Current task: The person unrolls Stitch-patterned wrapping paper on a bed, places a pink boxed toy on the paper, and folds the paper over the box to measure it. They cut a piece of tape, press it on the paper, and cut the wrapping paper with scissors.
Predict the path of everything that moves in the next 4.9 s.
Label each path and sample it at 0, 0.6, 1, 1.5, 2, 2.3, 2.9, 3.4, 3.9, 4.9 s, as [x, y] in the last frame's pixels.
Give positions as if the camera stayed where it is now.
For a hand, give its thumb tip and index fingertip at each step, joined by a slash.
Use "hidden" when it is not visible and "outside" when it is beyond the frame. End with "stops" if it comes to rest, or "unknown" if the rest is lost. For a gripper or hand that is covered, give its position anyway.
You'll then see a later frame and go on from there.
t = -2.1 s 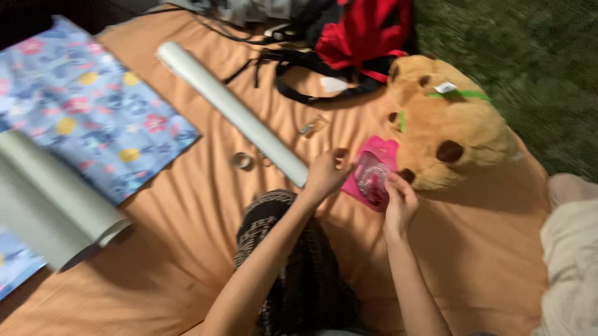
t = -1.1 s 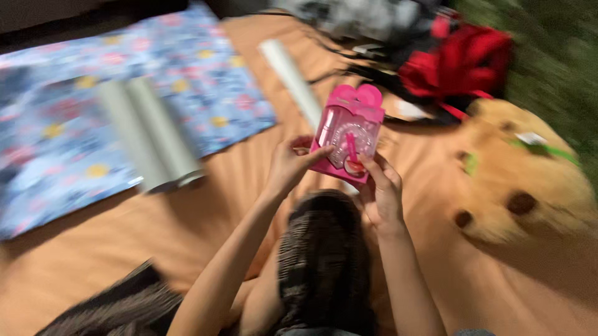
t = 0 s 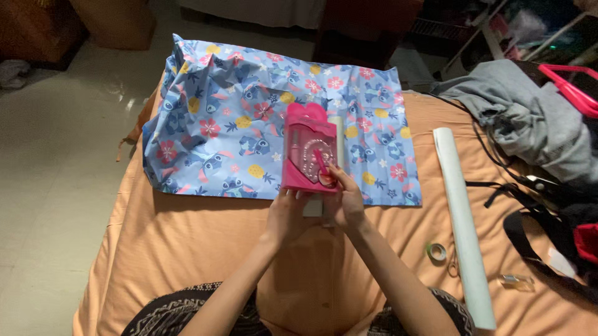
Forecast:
pink boxed toy: [311, 151] [327, 152] [331, 150] [354, 149] [328, 164] [338, 154] [312, 165] [318, 184] [321, 179] [309, 173]
pale green wrapping paper with grid backing: [322, 191] [298, 163] [305, 183] [310, 178] [299, 187] [312, 184] [294, 182] [301, 178] [307, 179] [307, 179]
left hand: [323, 219]/[315, 180] [273, 200]/[271, 169] [248, 188]/[244, 149] [239, 179]/[227, 169] [239, 180]/[220, 166] [238, 199]/[229, 169] [291, 188]/[281, 165] [298, 194]/[273, 159] [297, 206]/[278, 166] [291, 195]/[283, 169]
right hand: [336, 168]/[329, 166] [345, 169]/[340, 161] [344, 167]/[341, 161] [371, 160]/[367, 154] [342, 176]/[350, 160] [354, 163]/[360, 148] [326, 177]/[333, 162] [340, 177]/[335, 163] [344, 210]/[339, 165] [330, 200]/[333, 160]

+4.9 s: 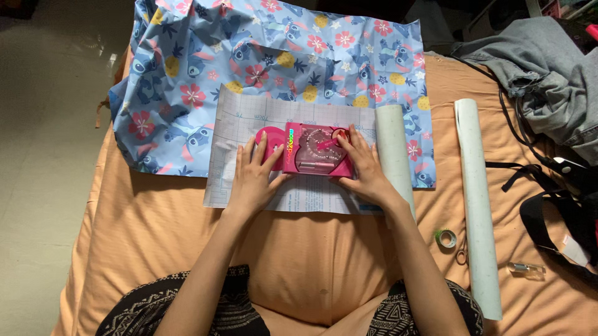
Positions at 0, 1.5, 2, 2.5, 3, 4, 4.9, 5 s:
pale green wrapping paper with grid backing: [306, 157] [313, 161] [311, 161] [306, 157] [304, 156] [308, 156] [330, 157] [331, 158]
left hand: [289, 175]/[280, 145] [259, 146]/[254, 146] [226, 152]/[221, 133] [229, 146]/[230, 131] [227, 146]/[228, 130] [243, 140]/[239, 128] [304, 174]/[301, 148] [308, 176]/[304, 149]
right hand: [333, 182]/[339, 135] [319, 179]/[318, 144] [323, 180]/[344, 137] [297, 187]/[323, 157] [295, 188]/[323, 164] [295, 191]/[321, 149] [342, 172]/[331, 152] [340, 166]/[332, 154]

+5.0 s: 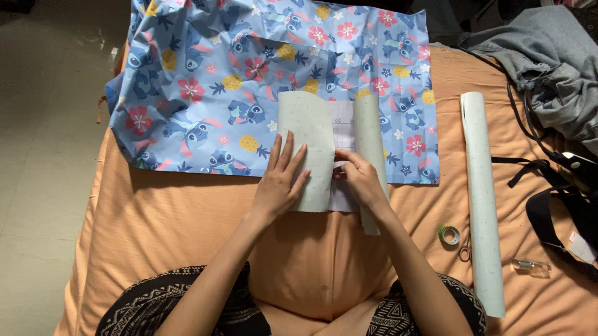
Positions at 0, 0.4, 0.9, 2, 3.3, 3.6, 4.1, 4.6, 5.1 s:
pale green wrapping paper with grid backing: [332, 154] [332, 153] [332, 154] [338, 159] [333, 162] [351, 160] [357, 157] [328, 165] [323, 166]
left hand: [308, 173]/[304, 145] [313, 176]/[305, 144] [304, 171]/[301, 148] [309, 175]/[305, 143] [280, 161]/[253, 139] [331, 162]/[298, 135] [353, 168]/[314, 141] [301, 181]/[252, 152] [312, 172]/[307, 143]
right hand: [341, 162]/[333, 150] [322, 163]/[327, 151] [322, 163]/[323, 153] [363, 168]/[363, 145] [317, 187]/[317, 176] [329, 177]/[327, 167] [340, 176]/[336, 170] [322, 185]/[307, 174] [324, 191]/[313, 175]

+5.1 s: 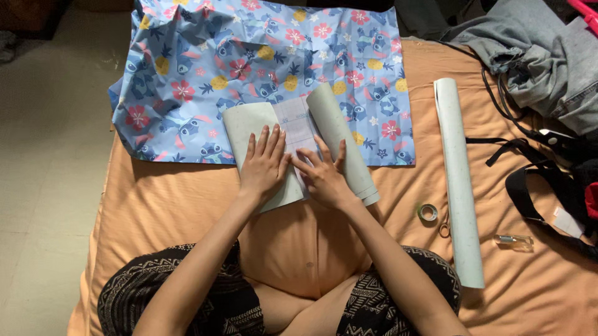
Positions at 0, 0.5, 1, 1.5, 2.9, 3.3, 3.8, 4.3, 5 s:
pale green wrapping paper with grid backing: [299, 149] [307, 145] [315, 143] [310, 146] [304, 147] [302, 146] [303, 146] [303, 149] [315, 141]
left hand: [288, 154]/[282, 129] [291, 166]/[282, 132] [291, 166]/[284, 134] [292, 166]/[283, 133] [295, 162]/[252, 128] [290, 175]/[238, 141] [284, 177]/[252, 149] [256, 168]/[239, 169] [287, 157]/[275, 156]
right hand: [302, 173]/[290, 158] [313, 160]/[322, 141] [332, 148]/[337, 133] [326, 149]/[321, 128] [290, 161]/[287, 156] [286, 166]/[288, 160] [289, 158]/[286, 155] [284, 159]/[287, 150] [295, 148]/[293, 155]

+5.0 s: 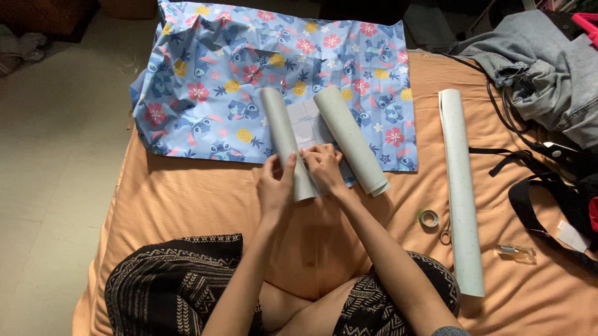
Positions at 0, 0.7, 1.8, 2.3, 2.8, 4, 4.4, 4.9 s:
pale green wrapping paper with grid backing: [320, 144] [322, 141] [291, 154] [289, 153] stops
left hand: [293, 157]/[281, 157] [306, 154]/[286, 144] [282, 163]/[269, 136] [284, 162]/[280, 137] [285, 165]/[280, 138] [282, 168]/[266, 138] stops
right hand: [301, 150]/[299, 157] [303, 140]/[296, 144] [289, 157]/[287, 138] [288, 162]/[283, 140] [283, 165]/[279, 151] [292, 171]/[274, 151] stops

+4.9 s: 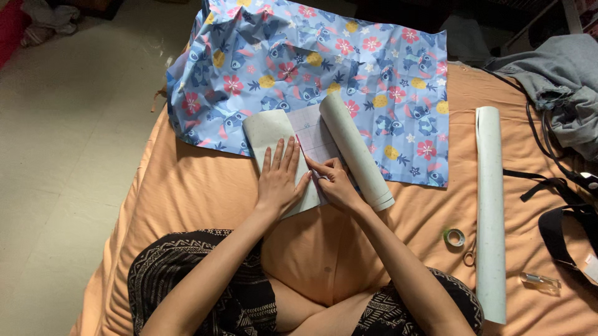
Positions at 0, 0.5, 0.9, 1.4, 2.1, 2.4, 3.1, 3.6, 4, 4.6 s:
pale green wrapping paper with grid backing: [318, 155] [318, 155] [319, 156] [307, 169] [306, 172] [304, 167] [300, 163] [289, 154] stops
small green tape roll: [454, 238] [454, 238] [454, 238] [454, 238] [454, 238] [451, 240] [305, 153] [300, 155] [303, 151] [305, 160]
small scissors: [470, 254] [470, 254] [470, 254] [470, 254] [475, 247] [464, 229] [385, 186] [325, 152] [357, 155] [349, 163]
left hand: [309, 174]/[295, 142] [305, 168]/[298, 140] [306, 168]/[297, 139] [308, 172]/[302, 142] [310, 171]/[302, 138] [307, 170]/[299, 138] [304, 171]/[296, 141] [288, 150]/[294, 140] [297, 151]/[295, 145] [307, 163]/[297, 140]
right hand: [315, 176]/[303, 155] [319, 172]/[304, 153] [320, 171]/[306, 153] [482, 249]/[477, 243] [476, 228]/[474, 252] [446, 232]/[459, 228] [307, 147]/[308, 146] [305, 150]/[304, 145] [325, 148]/[318, 144] [315, 155]/[312, 153]

